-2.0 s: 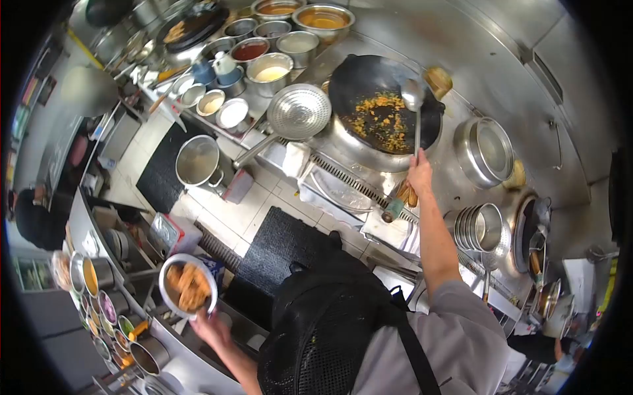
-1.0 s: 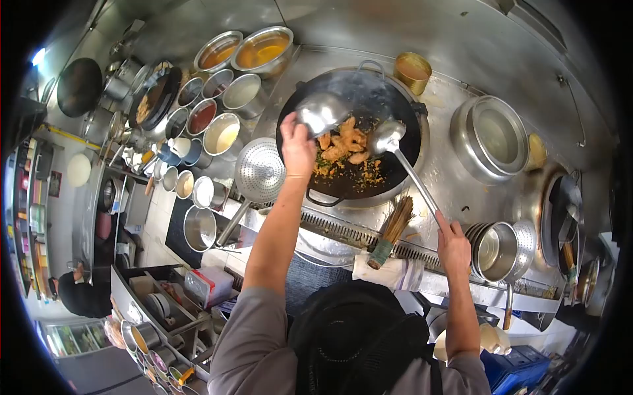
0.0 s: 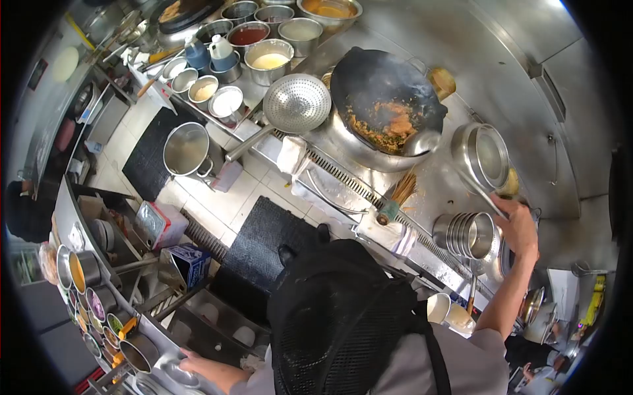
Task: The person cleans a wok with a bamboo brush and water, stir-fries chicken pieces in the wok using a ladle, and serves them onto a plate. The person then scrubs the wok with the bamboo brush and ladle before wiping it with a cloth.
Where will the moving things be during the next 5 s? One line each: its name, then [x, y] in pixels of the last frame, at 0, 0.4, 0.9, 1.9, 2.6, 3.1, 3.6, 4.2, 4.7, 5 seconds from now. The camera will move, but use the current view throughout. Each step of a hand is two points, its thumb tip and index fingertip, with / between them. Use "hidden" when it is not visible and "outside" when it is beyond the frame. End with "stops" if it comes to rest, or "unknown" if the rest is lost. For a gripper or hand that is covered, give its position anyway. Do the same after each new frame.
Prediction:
black wok: [386, 103] [386, 103] [386, 103] [385, 142] [389, 119] [397, 110] [393, 132] [389, 108] [392, 121] [391, 117]
long steel ladle with wooden handle: [465, 178] [435, 147] [414, 147] [426, 201] [424, 157] [460, 131] [400, 147] [417, 177] [408, 161] [425, 167]
fried chicken pieces: [395, 120] [395, 120] [402, 92] [410, 104] [408, 98] [403, 91] [400, 91] [413, 89] [406, 91] [422, 103]
white cloth: [291, 155] [291, 155] [326, 139] [356, 205] [360, 185] [370, 163] [349, 169] [333, 159] [344, 154] [363, 151]
left hand: [171, 344]/[176, 341] [272, 159]/[259, 151] [322, 122]/[327, 125] [363, 190]/[364, 187] [364, 173]/[364, 168] [373, 154]/[372, 149] [358, 162]/[360, 160] [337, 155]/[334, 140] [354, 143]/[357, 144] [369, 137]/[370, 139]
right hand: [494, 217]/[492, 193] [431, 171]/[436, 161] [439, 186]/[437, 166] [457, 240]/[454, 220] [441, 204]/[442, 187] [441, 188]/[459, 173] [411, 166]/[407, 168] [429, 197]/[422, 200] [420, 180]/[413, 178] [441, 191]/[431, 187]

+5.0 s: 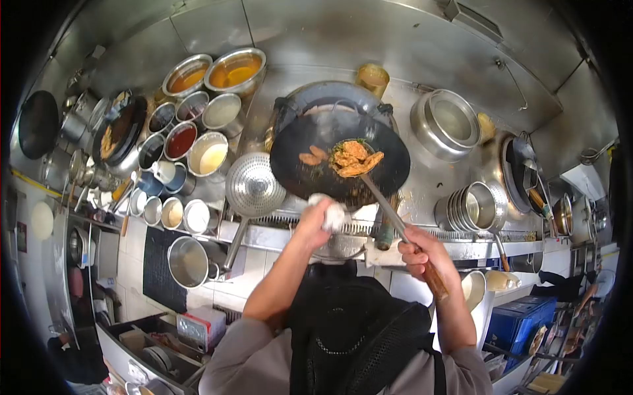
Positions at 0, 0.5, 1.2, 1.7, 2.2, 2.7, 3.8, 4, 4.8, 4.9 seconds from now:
black wok: [340, 159] [336, 160] [339, 164] [331, 166] [333, 144] [336, 163] [342, 160] [338, 157] [340, 144] [339, 147]
long steel ladle with wooden handle: [388, 209] [386, 215] [376, 217] [390, 213] [375, 212] [386, 211] [375, 204] [378, 205] [378, 183] [375, 173]
fried chicken pieces: [352, 159] [343, 166] [348, 164] [355, 158] [336, 149] [352, 155] [341, 143] [349, 144] [320, 113] [320, 102]
white cloth: [329, 212] [315, 211] [316, 224] [323, 227] [301, 224] [325, 216] [318, 223] [323, 219] [311, 220] [318, 215]
left hand: [329, 195]/[331, 196] [320, 200]/[323, 198] [318, 210]/[322, 209] [324, 209]/[328, 207] [306, 218]/[295, 205] [326, 198]/[329, 199] [318, 211]/[318, 205] [324, 208]/[327, 204] [319, 220]/[306, 207] [322, 213]/[312, 204]
right hand: [411, 225]/[402, 223] [411, 227]/[408, 232] [397, 229]/[394, 231] [409, 235]/[402, 231] [396, 229]/[387, 223] [406, 233]/[396, 228] [393, 225]/[385, 218] [396, 230]/[386, 220] [409, 209]/[393, 201] [406, 198]/[391, 189]

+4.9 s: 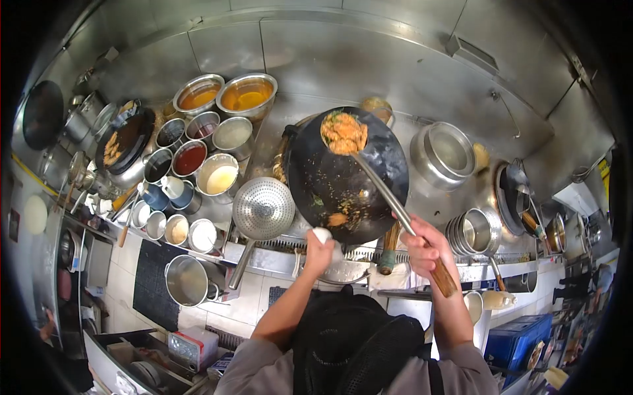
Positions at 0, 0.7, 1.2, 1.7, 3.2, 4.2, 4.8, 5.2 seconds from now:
black wok: [348, 176] [350, 196] [352, 179] [352, 180] [350, 167] [351, 178] [343, 169] [342, 167]
long steel ladle with wooden handle: [390, 199] [406, 239] [401, 243] [400, 235] [391, 246] [372, 202] [377, 217] [378, 215]
fried chicken pieces: [343, 133] [371, 186] [365, 188] [377, 178] [347, 193] [342, 141] [348, 165] [348, 165]
white cloth: [325, 240] [341, 252] [317, 253] [338, 244] [320, 242] [325, 245] [327, 228] [325, 220]
left hand: [329, 238]/[320, 229] [339, 235]/[342, 234] [322, 250]/[312, 237] [337, 235]/[339, 230] [321, 239]/[308, 225] [325, 236]/[317, 229] [327, 219]/[320, 214] [322, 205]/[308, 212]
right hand: [417, 222]/[403, 214] [423, 258]/[413, 249] [421, 261]/[410, 255] [413, 255]/[407, 246] [410, 260]/[398, 254] [386, 225]/[380, 214] [397, 247]/[389, 235] [399, 247]/[393, 236]

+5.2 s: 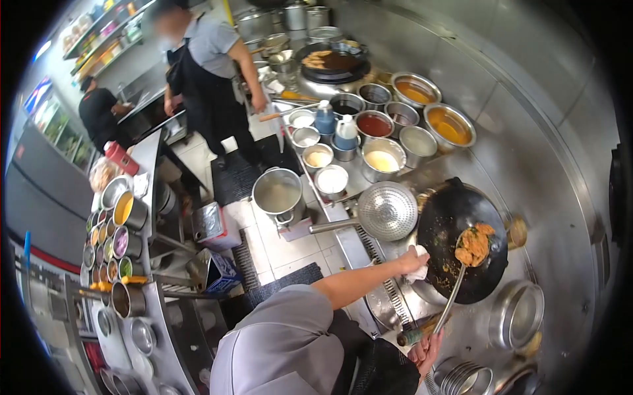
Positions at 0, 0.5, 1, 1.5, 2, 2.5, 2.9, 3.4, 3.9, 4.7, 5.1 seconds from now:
long steel ladle with wooden handle: [451, 299] [451, 305] [446, 308] [427, 301] [307, 295] [164, 341] [144, 366] [161, 358] [159, 355] [145, 354] [133, 356]
fried chicken pieces: [474, 245] [482, 247] [475, 252] [428, 264] [200, 316] [112, 349] [119, 371] [125, 378] stops
white cloth: [418, 264] [370, 242] [369, 244] [368, 247] stops
left hand: [427, 252]/[412, 247] [375, 251]/[371, 230] [446, 226]/[450, 215] [416, 213]/[416, 205] [239, 239]/[237, 233] [117, 328]/[112, 324] [125, 372]/[122, 367] [144, 377]/[142, 377] [145, 386]/[143, 388] [140, 377]/[141, 376] [155, 353]/[157, 350]
right hand: [436, 334]/[441, 323] [439, 336]/[445, 323] [435, 339]/[440, 324] [430, 334]/[429, 317] [340, 322]/[331, 308] [181, 350]/[177, 340] [153, 371]/[151, 362] [180, 356]/[163, 354] [177, 351]/[162, 351] [164, 359]/[150, 350] [155, 364]/[143, 355]

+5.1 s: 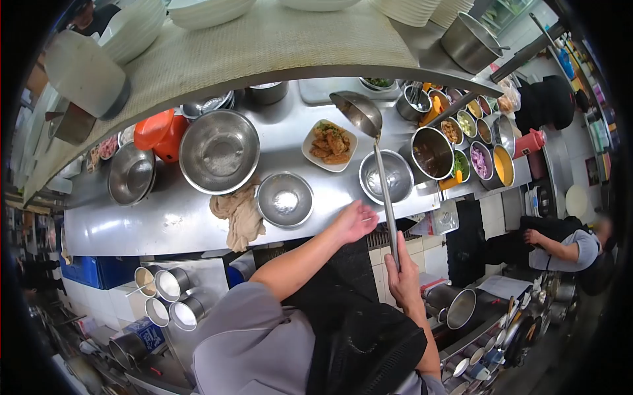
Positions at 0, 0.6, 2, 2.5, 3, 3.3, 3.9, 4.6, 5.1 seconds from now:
long steel ladle with wooden handle: [386, 193] [368, 207] outside outside outside outside outside outside outside
left hand: [365, 197]/[371, 205] [367, 187]/[372, 193] [419, 294]/[417, 293] [409, 381]/[409, 378] outside outside outside outside outside
right hand: [387, 255]/[398, 230] [379, 258]/[387, 234] outside outside outside outside outside outside outside

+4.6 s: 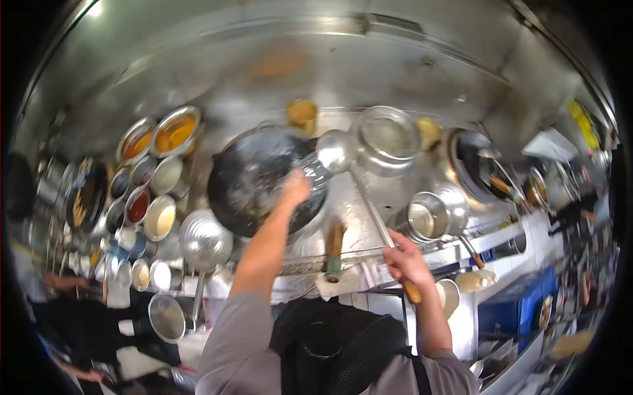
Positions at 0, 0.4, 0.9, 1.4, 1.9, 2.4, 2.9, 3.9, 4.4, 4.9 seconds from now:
black wok: [267, 183] [269, 186] [264, 191] [265, 192] [267, 189] [267, 187] [267, 187] [281, 180] stops
long steel ladle with wooden handle: [374, 212] [476, 163] [447, 138] [389, 122] [393, 108] [401, 122] [394, 132] [402, 101] [458, 147] [489, 130]
steel swivel faucet: [447, 76] [447, 76] [447, 76] [447, 76] [447, 76] [447, 76] [442, 78] [429, 83] [462, 79] [462, 79]
left hand: [307, 178]/[303, 177] [267, 242]/[270, 234] [282, 238]/[279, 237] stops
right hand: [386, 246]/[386, 229] [461, 187]/[468, 179] [446, 164]/[449, 151] [392, 148]/[394, 133] [394, 127]/[395, 114] [400, 139]/[400, 129] [395, 151]/[396, 140] [402, 115]/[405, 108] [455, 161]/[460, 153] [481, 148]/[489, 138]

